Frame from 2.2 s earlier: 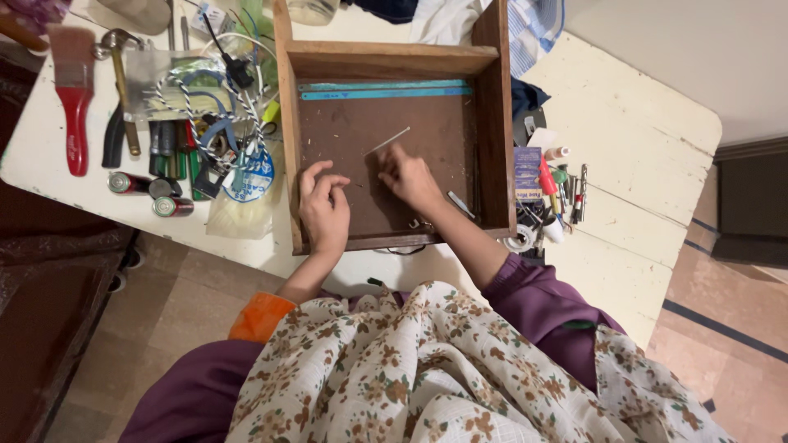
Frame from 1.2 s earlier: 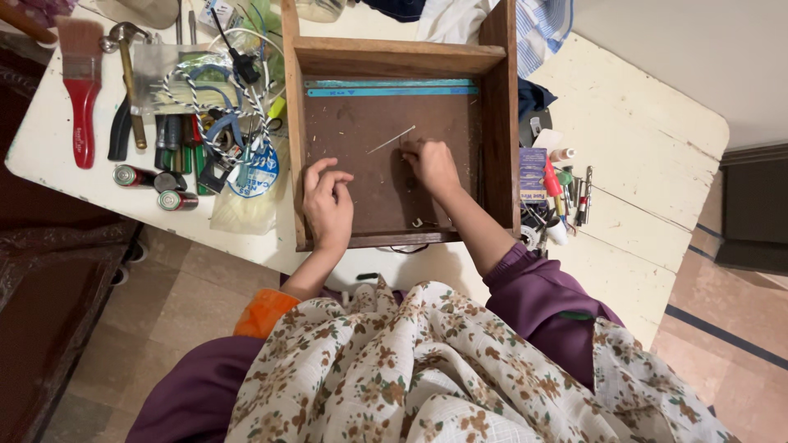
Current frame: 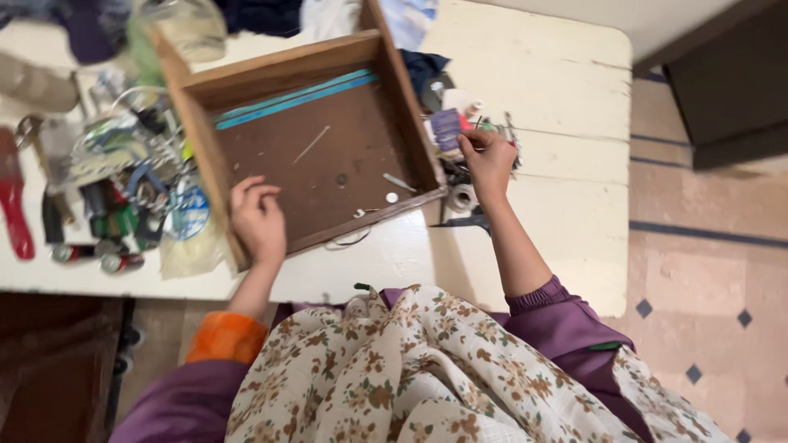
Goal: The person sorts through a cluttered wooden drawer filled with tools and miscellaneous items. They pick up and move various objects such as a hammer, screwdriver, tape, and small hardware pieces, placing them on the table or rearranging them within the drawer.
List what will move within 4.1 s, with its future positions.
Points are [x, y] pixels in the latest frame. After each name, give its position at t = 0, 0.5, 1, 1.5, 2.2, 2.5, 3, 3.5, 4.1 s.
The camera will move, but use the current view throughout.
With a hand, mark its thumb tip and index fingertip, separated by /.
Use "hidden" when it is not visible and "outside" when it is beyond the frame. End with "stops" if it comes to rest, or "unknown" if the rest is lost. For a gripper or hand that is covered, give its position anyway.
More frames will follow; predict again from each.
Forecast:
small thin nail: [475, 126] [539, 150] [519, 156] hidden hidden hidden hidden hidden hidden
flat silver metal strip: [398, 182] [398, 182] [398, 182] [398, 182] [380, 187] [373, 162] [480, 149] [520, 177] [521, 180]
small white disc: [392, 197] [392, 197] [392, 197] [392, 197] [377, 185] [370, 178] hidden hidden hidden
left hand: [265, 197]/[274, 192] [270, 194]/[280, 190] [265, 196]/[275, 191] [260, 197]/[267, 191] [275, 200]/[283, 194] [347, 188]/[349, 177] [445, 193]/[442, 167] [446, 204]/[455, 184] [349, 175]/[350, 150]
right hand: [460, 137]/[463, 133] [527, 159]/[529, 154] [525, 158]/[524, 152] [432, 121]/[431, 111] [386, 199]/[386, 187] [375, 178]/[374, 168] [475, 159]/[477, 150] [518, 185]/[523, 182] [484, 142]/[486, 128]

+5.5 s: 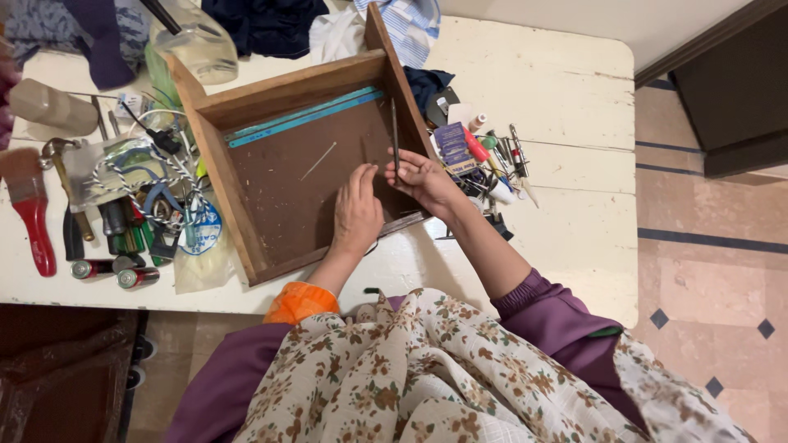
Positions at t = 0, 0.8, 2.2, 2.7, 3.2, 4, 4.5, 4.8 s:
long dark metal file: [395, 141] [522, 158] [516, 166] stops
left hand: [371, 196]/[372, 167] [372, 200]/[375, 183] [335, 203]/[329, 187] [350, 206]/[347, 188] [355, 203]/[352, 185] [354, 206]/[356, 190] [343, 211]/[345, 197] [346, 216]/[350, 203]
right hand: [401, 171]/[391, 152] [529, 188]/[528, 172] [366, 201]/[363, 186] [418, 221]/[419, 200] [408, 210]/[405, 202] [393, 229]/[385, 219] [390, 221]/[381, 207] [387, 203]/[380, 195]

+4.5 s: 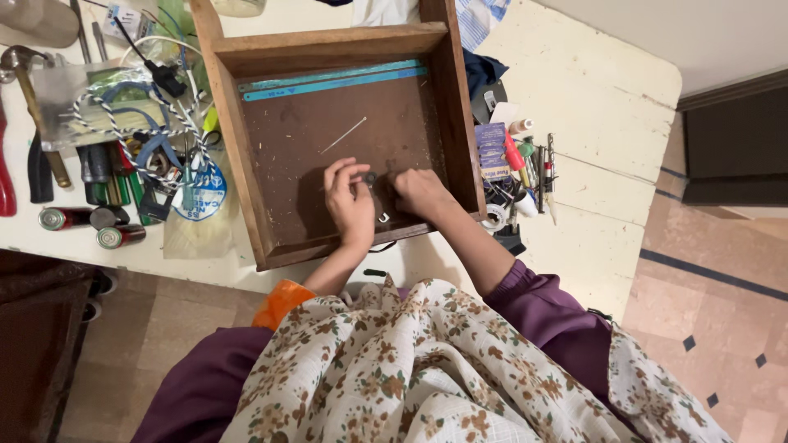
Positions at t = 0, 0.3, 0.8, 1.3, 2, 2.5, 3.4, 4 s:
small silver wrench: [388, 218] [388, 218] hidden hidden [436, 179] [531, 202] hidden hidden
left hand: [359, 184]/[365, 169] [362, 190]/[370, 177] [364, 191]/[371, 181] [366, 189]/[370, 181] [366, 187]/[370, 181] [366, 185]/[370, 183] [345, 180]/[345, 162] [336, 181]/[332, 157]
right hand: [402, 204]/[396, 187] [403, 184]/[397, 175] [383, 193]/[386, 192] [387, 208]/[382, 195] [448, 161]/[428, 145] [528, 206]/[531, 193] [554, 186]/[551, 176] [380, 173]/[378, 161]

